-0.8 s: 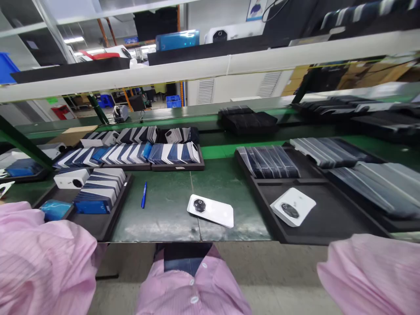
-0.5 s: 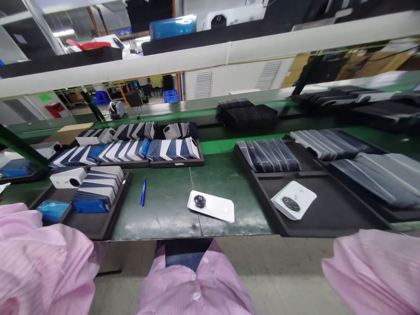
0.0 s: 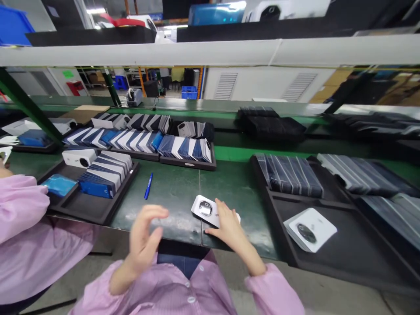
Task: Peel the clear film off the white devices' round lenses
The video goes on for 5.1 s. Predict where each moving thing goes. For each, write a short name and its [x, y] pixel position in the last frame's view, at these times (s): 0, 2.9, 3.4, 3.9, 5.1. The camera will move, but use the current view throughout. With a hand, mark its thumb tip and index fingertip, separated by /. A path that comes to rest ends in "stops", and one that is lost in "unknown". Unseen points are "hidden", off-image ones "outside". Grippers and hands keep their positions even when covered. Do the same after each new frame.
stack of white phone back covers: [213, 213] hidden hidden [192, 177] [182, 186]

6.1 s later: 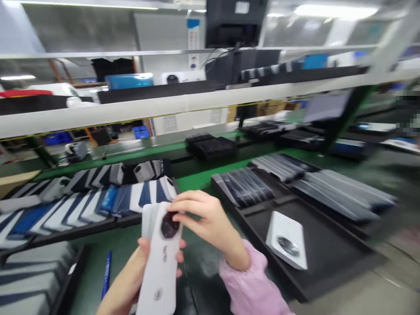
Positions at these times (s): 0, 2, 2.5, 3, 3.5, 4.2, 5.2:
stack of white phone back covers: [159, 260] [139, 260] [139, 261] [137, 261] [138, 262] [161, 255] [161, 251]
single white phone back cover: [161, 260] [141, 259] [140, 261] [139, 262] [140, 263] [162, 253] [163, 250]
clear lens film: hidden hidden [206, 189] [204, 189] [204, 189] [176, 210] hidden
left hand: [146, 236]/[180, 239] [100, 255]/[173, 248] [102, 246]/[163, 219] [99, 257]/[172, 249] [100, 256]/[172, 245] [152, 215]/[183, 225] [146, 225]/[183, 232]

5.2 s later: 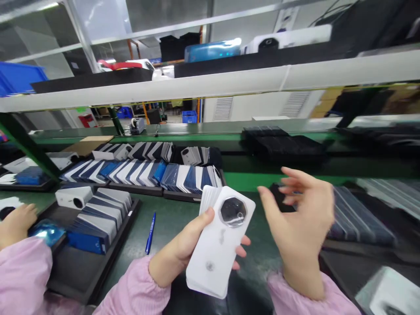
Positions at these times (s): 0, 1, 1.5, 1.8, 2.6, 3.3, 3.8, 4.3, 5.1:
stack of white phone back covers: [219, 241] [198, 215] hidden hidden [183, 215] [199, 229] [203, 248] [200, 252] [200, 252]
single white phone back cover: [220, 241] [197, 216] hidden hidden [180, 220] [202, 231] [205, 250] [202, 253] [202, 253]
red tape roll: [122, 66] [122, 66] [122, 66] [115, 73] [222, 210] [241, 211] [237, 208] [226, 217] [214, 211]
left hand: [208, 210]/[245, 233] [186, 197]/[209, 194] unknown
right hand: [255, 191]/[277, 171] [220, 200]/[235, 180] [134, 82]/[131, 78] [107, 78]/[114, 75] [230, 206]/[229, 207] [241, 208]/[236, 208] [232, 218]/[230, 220] [231, 229]/[229, 233] [231, 219]/[226, 213]

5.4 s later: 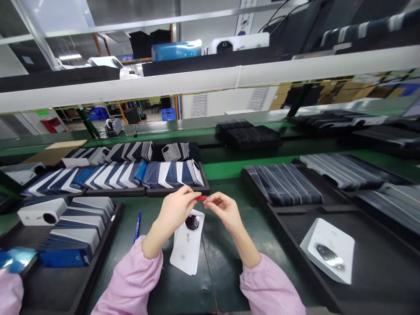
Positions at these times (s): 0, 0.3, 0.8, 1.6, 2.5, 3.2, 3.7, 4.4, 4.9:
single white phone back cover: [188, 242] [188, 242] [188, 242] [188, 242] [188, 242] [176, 242] [159, 253] stops
red tape roll: [197, 199] [197, 197] [198, 203] hidden hidden hidden [173, 203] [112, 103] [145, 80]
left hand: [194, 201]/[200, 194] [192, 201]/[200, 194] [197, 204]/[200, 204] [199, 198]/[198, 200] [175, 187]/[175, 187] [177, 190]/[178, 190] [179, 191]/[185, 188] [100, 182]/[98, 160] [122, 183]/[125, 166]
right hand: [206, 203]/[207, 204] [205, 203]/[205, 198] [205, 204]/[204, 204] [209, 202]/[208, 205] [189, 218]/[188, 221] [189, 222]/[191, 219] [190, 211]/[196, 188] [124, 99]/[125, 103] [156, 84]/[153, 64]

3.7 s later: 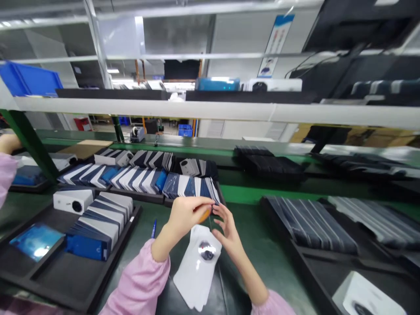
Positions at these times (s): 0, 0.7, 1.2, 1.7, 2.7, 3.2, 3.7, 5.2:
stack of white phone back covers: [198, 268] [198, 268] [198, 268] [198, 268] [198, 268] [198, 268] [198, 268] [207, 249]
single white phone back cover: [198, 268] [198, 268] [198, 268] [198, 268] [121, 132] [149, 52] [162, 84] hidden
red tape roll: [204, 214] [177, 119] [192, 102] stops
left hand: [210, 204]/[216, 202] [149, 180]/[149, 161] [164, 185]/[166, 171] [187, 218]/[183, 206] [118, 143]/[113, 132] [137, 67]/[125, 49] [157, 76]/[144, 73] [210, 232]/[202, 223]
right hand: [212, 227]/[219, 206] [187, 118]/[182, 120] [199, 106]/[201, 90] [222, 241]/[225, 228] [215, 221]/[218, 218] unknown

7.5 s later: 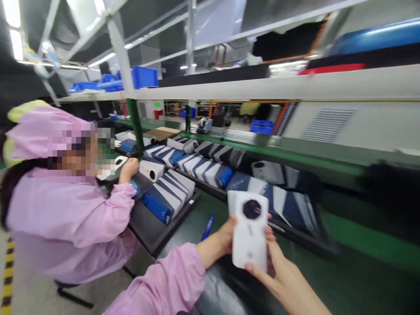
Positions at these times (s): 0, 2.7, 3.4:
stack of white phone back covers: [249, 231] [301, 233] [312, 239]
left hand: [239, 225]/[266, 226] [277, 188]/[380, 247] [286, 200]/[395, 267]

